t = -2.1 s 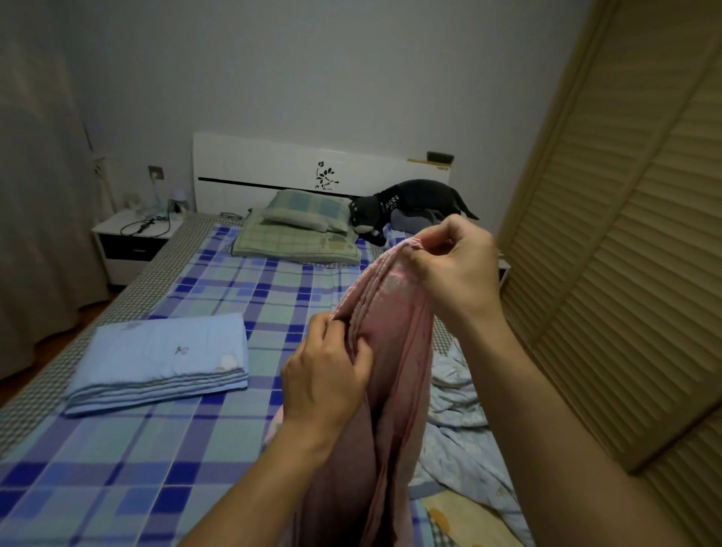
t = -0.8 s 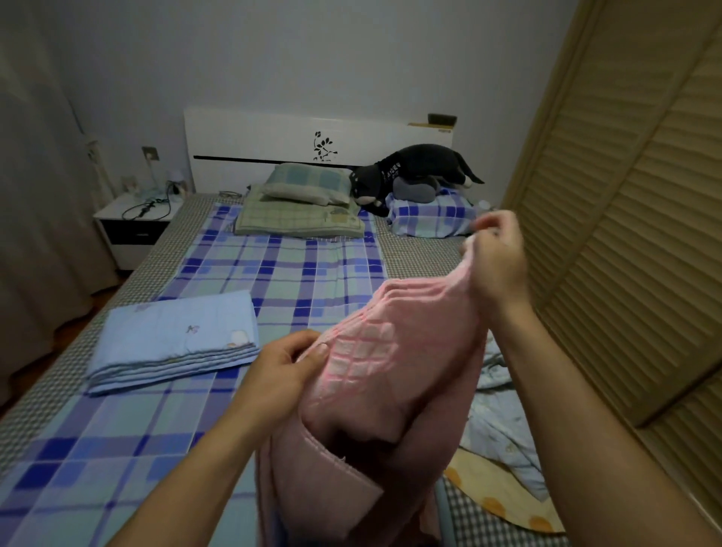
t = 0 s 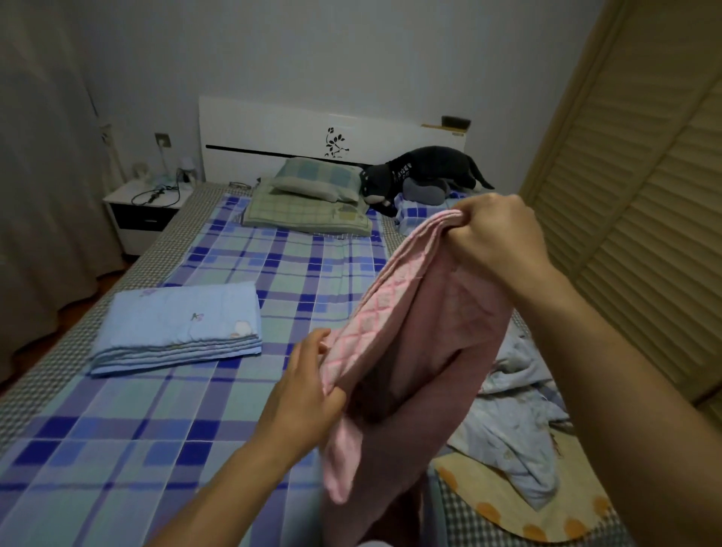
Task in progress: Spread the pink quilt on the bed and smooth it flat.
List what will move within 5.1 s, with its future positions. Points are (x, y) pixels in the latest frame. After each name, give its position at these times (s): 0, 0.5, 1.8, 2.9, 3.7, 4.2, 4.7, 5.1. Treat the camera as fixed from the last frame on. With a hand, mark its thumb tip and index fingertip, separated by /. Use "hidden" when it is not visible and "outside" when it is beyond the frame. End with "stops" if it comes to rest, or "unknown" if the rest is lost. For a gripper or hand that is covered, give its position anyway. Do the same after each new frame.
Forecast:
pink floral quilt: (406, 367) (403, 355) (399, 401) (361, 434) (351, 474) (372, 324) (331, 14) (292, 295)
left hand: (335, 393)/(334, 342) (409, 409)/(391, 368) (302, 439)/(320, 408) (251, 475)/(248, 476) outside (271, 232)/(276, 221) outside (130, 355)/(143, 356)
right hand: (457, 217)/(451, 229) (434, 222)/(431, 237) (468, 265)/(465, 263) (482, 448)/(480, 433) outside (453, 244)/(459, 248) outside (370, 353)/(364, 346)

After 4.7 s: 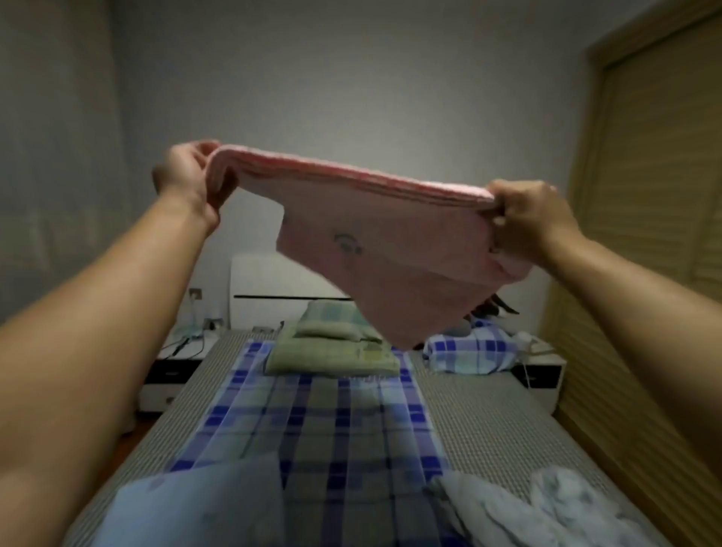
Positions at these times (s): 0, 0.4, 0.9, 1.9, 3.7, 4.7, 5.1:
pink floral quilt: (378, 237) (339, 524) outside outside (336, 391) outside outside
left hand: (208, 164)/(219, 145) outside outside outside (175, 315)/(185, 320) outside unknown
right hand: (486, 210)/(492, 205) outside outside outside (479, 342)/(480, 341) outside unknown

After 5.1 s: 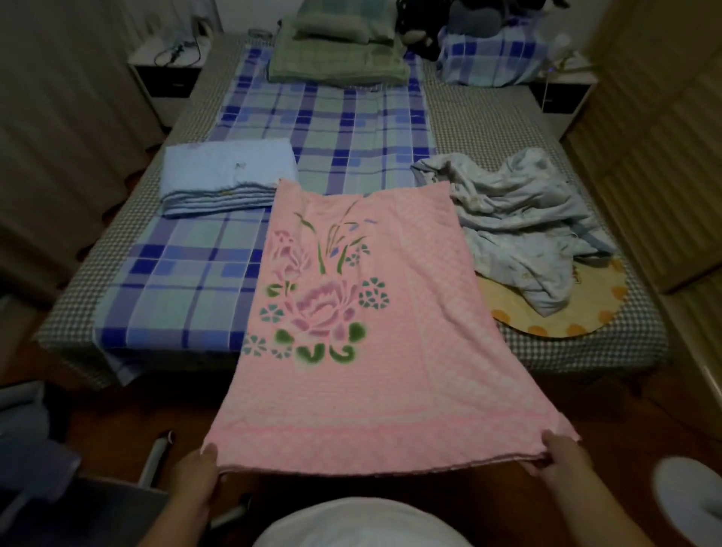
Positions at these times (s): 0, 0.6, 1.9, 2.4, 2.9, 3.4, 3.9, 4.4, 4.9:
pink floral quilt: (367, 333) (369, 302) (335, 274) (323, 281) (293, 282) (282, 284) (298, 279) (331, 279) (333, 277)
left hand: (211, 452)/(217, 464) (232, 355)/(232, 345) (221, 310)/(203, 320) (221, 345)/(209, 337) (229, 361)/(228, 341) (204, 360)/(207, 360) (212, 340)/(216, 356) (282, 271)/(286, 255) (282, 258)/(279, 254)
right hand: (543, 439)/(556, 437) (524, 352)/(513, 350) (415, 320)/(418, 323) (329, 297)/(335, 288) (274, 272)/(277, 264) (272, 270)/(278, 263) (272, 259)/(284, 248) (376, 257)/(390, 251) (401, 238)/(412, 237)

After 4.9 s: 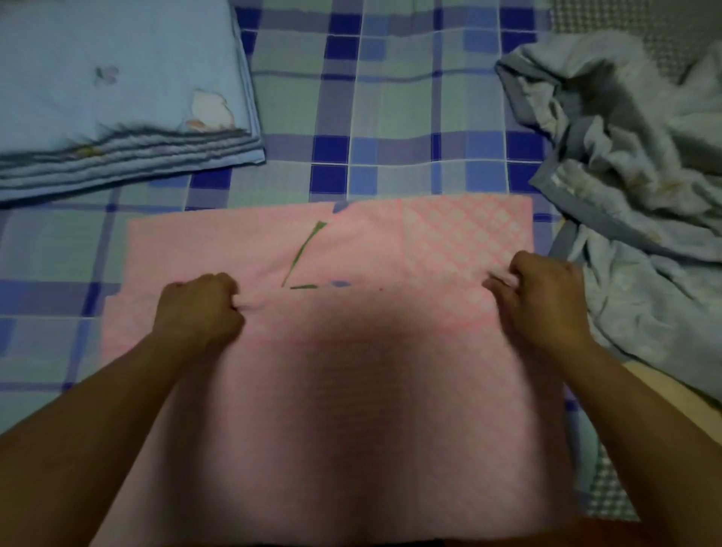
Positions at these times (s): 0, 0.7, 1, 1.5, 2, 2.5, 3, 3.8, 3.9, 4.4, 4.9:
pink floral quilt: (338, 378) (334, 342) (335, 324) (327, 328) (322, 330) (319, 333) (306, 342) (303, 341) (304, 337) (314, 335) (313, 337)
left hand: (231, 315)/(226, 299) (213, 237)/(202, 224) (187, 206)/(172, 210) (161, 215)/(126, 214) (225, 273)/(202, 238) (227, 271)/(204, 236) (196, 317)/(180, 283) (145, 384)/(126, 352) (135, 392)/(105, 363) (122, 450)/(110, 447) (85, 499)/(88, 500)
right hand: (486, 283)/(512, 284) (495, 213)/(510, 211) (519, 187)/(533, 191) (403, 220)/(424, 193) (400, 228)/(424, 199) (370, 196)/(372, 195) (349, 240)/(351, 239) (432, 313)/(463, 286) (334, 377)/(344, 336) (344, 404)/(358, 361) (334, 412)/(349, 371)

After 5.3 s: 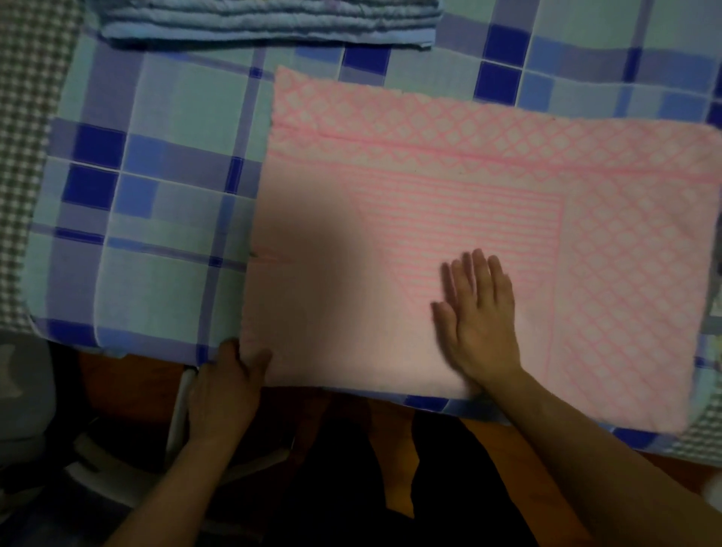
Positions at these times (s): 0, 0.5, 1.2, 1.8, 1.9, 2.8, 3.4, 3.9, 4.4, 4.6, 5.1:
pink floral quilt: (474, 248) (465, 252) (455, 249) (487, 257) (479, 249) (492, 261) (477, 271) (398, 239) (422, 229) (423, 228) (412, 223)
left hand: (267, 353)/(243, 357) (268, 317)/(265, 315) (325, 155)/(321, 159) (691, 262)/(685, 230) (609, 298)/(607, 266) (528, 329)/(497, 293) (541, 334)/(491, 321) (377, 329)/(337, 342) (433, 308)/(438, 281) (419, 338)/(424, 316) (409, 363)/(395, 367)
right hand: (445, 303)/(459, 263) (439, 283)/(456, 254) (420, 323)/(428, 283) (654, 390)/(671, 396) (660, 368)/(661, 366) (679, 361)/(676, 338) (667, 356)/(660, 344) (581, 258)/(564, 266) (626, 261)/(544, 284) (630, 220)/(584, 225) (613, 234)/(605, 243)

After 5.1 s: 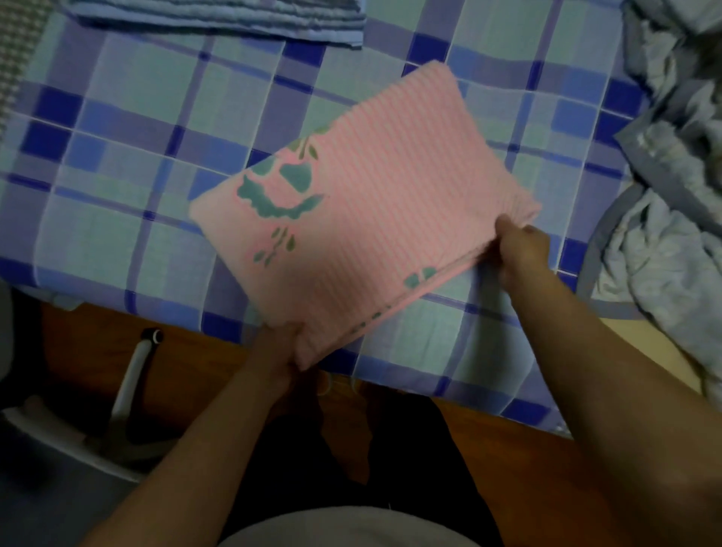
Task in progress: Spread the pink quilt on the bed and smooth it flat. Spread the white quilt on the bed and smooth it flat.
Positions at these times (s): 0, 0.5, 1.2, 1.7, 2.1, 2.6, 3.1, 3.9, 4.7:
pink floral quilt: (364, 214) (357, 213) (368, 235) (350, 188) outside outside stops
white quilt with grey trim: (671, 192) (671, 192) (671, 192) (671, 192) (671, 192) (671, 192) (671, 192) outside outside
left hand: (306, 314)/(302, 323) (293, 315)/(283, 313) (292, 345)/(294, 334) outside unknown
right hand: (497, 215)/(499, 226) (499, 206)/(522, 242) (516, 244)/(503, 249) (524, 131)/(540, 123) unknown

